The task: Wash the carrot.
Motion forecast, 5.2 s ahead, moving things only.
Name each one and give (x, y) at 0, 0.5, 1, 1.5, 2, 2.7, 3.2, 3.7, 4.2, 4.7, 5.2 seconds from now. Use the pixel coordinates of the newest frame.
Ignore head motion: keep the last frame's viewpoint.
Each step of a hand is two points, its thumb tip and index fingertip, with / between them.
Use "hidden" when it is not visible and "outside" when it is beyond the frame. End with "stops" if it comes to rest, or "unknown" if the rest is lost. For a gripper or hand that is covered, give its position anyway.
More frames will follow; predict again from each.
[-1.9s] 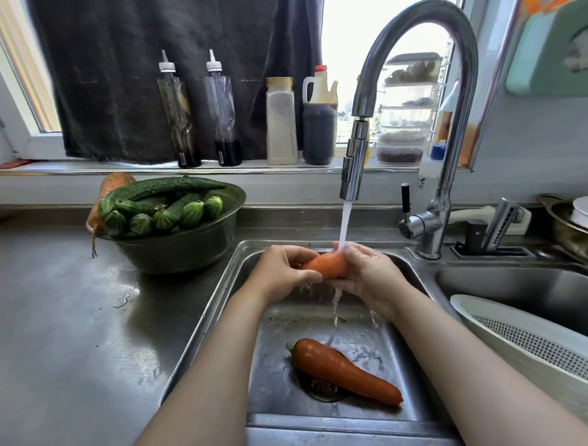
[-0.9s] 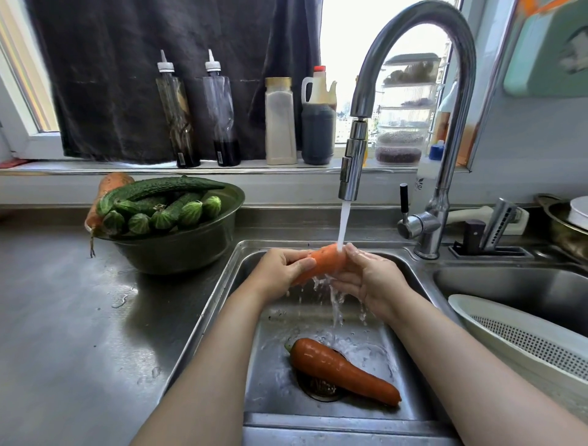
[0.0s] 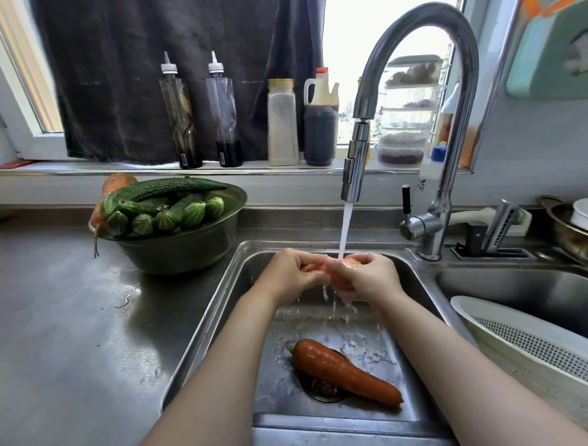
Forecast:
slender orange carrot: (322, 269) (322, 269) (329, 272) (316, 272) (319, 272) (315, 279) (332, 276) (334, 272) (338, 274) (333, 271) (323, 288)
left hand: (327, 278)/(333, 261) (328, 273)/(331, 258) (332, 273)/(335, 263) (312, 271)/(319, 262) (318, 267)/(326, 260) (322, 260)/(328, 272) (336, 252)/(338, 281) (349, 247)/(346, 278) (344, 252)/(344, 276) (346, 254)/(346, 274) (334, 280)/(343, 275)
right hand: (325, 263)/(342, 260) (329, 263)/(337, 261) (343, 249)/(340, 268) (334, 268)/(326, 262) (335, 252)/(338, 259) (344, 250)/(335, 259) (348, 245)/(339, 246) (344, 248)/(339, 242) (345, 247)/(343, 245) (342, 249)/(343, 248) (347, 245)/(341, 244)

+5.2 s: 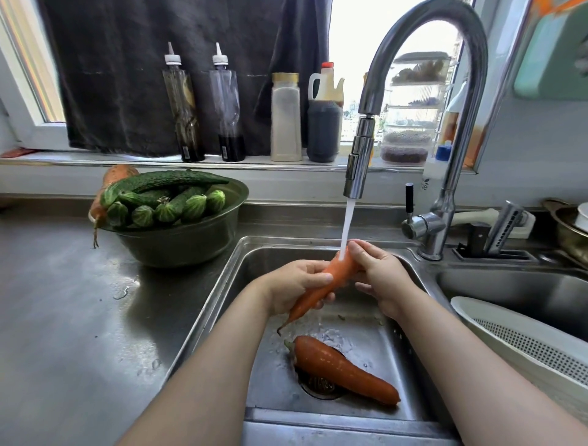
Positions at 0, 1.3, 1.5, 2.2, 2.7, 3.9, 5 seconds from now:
slender orange carrot: (322, 285) (323, 282) (323, 282) (327, 284) (328, 287) (325, 289) (334, 272)
left hand: (334, 277)/(343, 273) (333, 258)/(337, 273) (332, 264)/(339, 276) (335, 260)/(338, 267) (337, 272)/(346, 274) (334, 273)/(344, 281) (331, 258)/(332, 261)
right hand: (348, 243)/(343, 241) (346, 248)/(335, 249) (350, 249)/(341, 248) (352, 245)/(342, 245) (358, 245)/(345, 246) (355, 243)/(344, 245) (338, 267)/(344, 257)

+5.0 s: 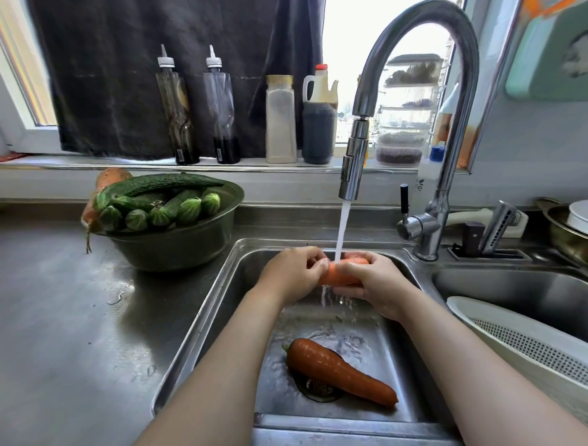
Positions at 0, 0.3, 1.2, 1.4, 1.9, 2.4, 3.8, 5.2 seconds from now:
slender orange carrot: (331, 274) (325, 271) (337, 277) (344, 276) (345, 275) (346, 278) (351, 301) (362, 317)
left hand: (327, 259)/(328, 263) (330, 280)/(327, 264) (332, 264)/(335, 262) (341, 281)/(342, 269) (341, 278)/(338, 267) (318, 281)/(325, 271) (333, 247)/(335, 253) (328, 269)/(333, 265)
right hand: (334, 269)/(340, 259) (330, 272)/(337, 260) (356, 252)/(353, 257) (363, 253)/(364, 261) (360, 252)/(362, 261) (363, 257)/(361, 269) (332, 263)/(320, 277) (333, 272)/(330, 299)

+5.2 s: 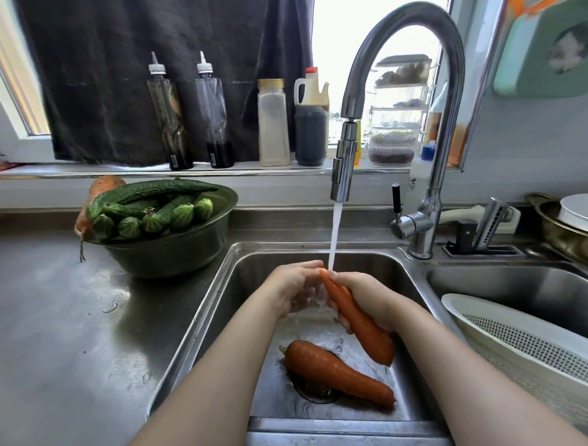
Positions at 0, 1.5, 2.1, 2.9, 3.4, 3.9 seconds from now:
slender orange carrot: (357, 317) (320, 298) (335, 297) (336, 277) (336, 276) (332, 267)
left hand: (323, 271)/(328, 266) (332, 271)/(336, 293) (337, 286)/(348, 299) (326, 286)/(336, 281) (324, 286)/(334, 281) (314, 278)/(325, 265)
right hand: (328, 273)/(325, 300) (343, 247)/(330, 265) (364, 241)/(349, 257) (344, 254)/(341, 248) (345, 254)/(343, 249) (337, 259)/(343, 250)

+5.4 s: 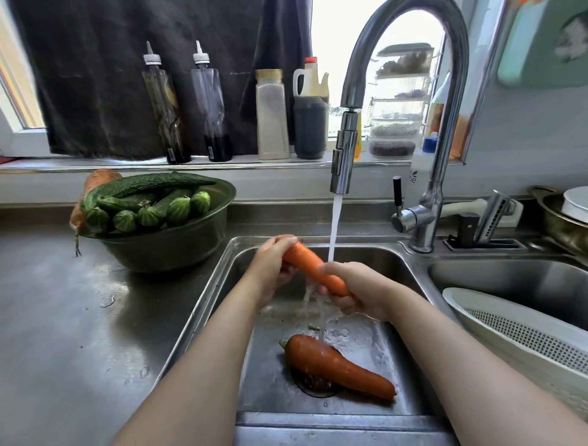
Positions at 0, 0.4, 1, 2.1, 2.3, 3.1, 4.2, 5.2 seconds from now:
slender orange carrot: (312, 266) (314, 263) (320, 268) (332, 287) (339, 284) (323, 266) (325, 267) (310, 263)
left hand: (295, 238)/(296, 239) (302, 232)/(290, 240) (293, 230)/(297, 239) (306, 244)/(322, 241) (318, 238)/(321, 244) (297, 234)/(312, 241) (302, 232)/(297, 239) (284, 227)/(284, 237)
right hand: (320, 273)/(309, 286) (324, 274)/(312, 284) (334, 275)/(317, 286) (323, 258)/(312, 271) (330, 246)/(316, 276) (319, 267)/(307, 266) (329, 269)/(313, 264) (324, 271)/(316, 280)

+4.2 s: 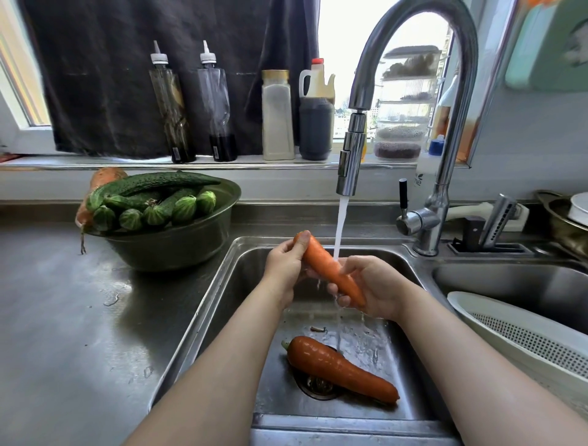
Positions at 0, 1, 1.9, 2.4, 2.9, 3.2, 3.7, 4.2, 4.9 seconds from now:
slender orange carrot: (329, 269) (315, 264) (324, 263) (323, 262) (324, 264) (322, 267) (324, 267) (309, 268) (313, 261)
left hand: (306, 233)/(301, 240) (288, 228)/(288, 238) (310, 236)/(301, 234) (310, 236)/(301, 231) (313, 234)/(305, 232) (316, 230)/(301, 239) (317, 228)/(304, 241) (291, 236)/(289, 237) (290, 233)/(281, 241)
right hand: (334, 271)/(317, 266) (329, 272)/(320, 281) (330, 265)/(323, 279) (330, 263)/(323, 281) (329, 261)/(321, 283) (326, 264)/(320, 279) (328, 267)/(321, 285) (334, 265)/(327, 267) (343, 262)/(325, 280)

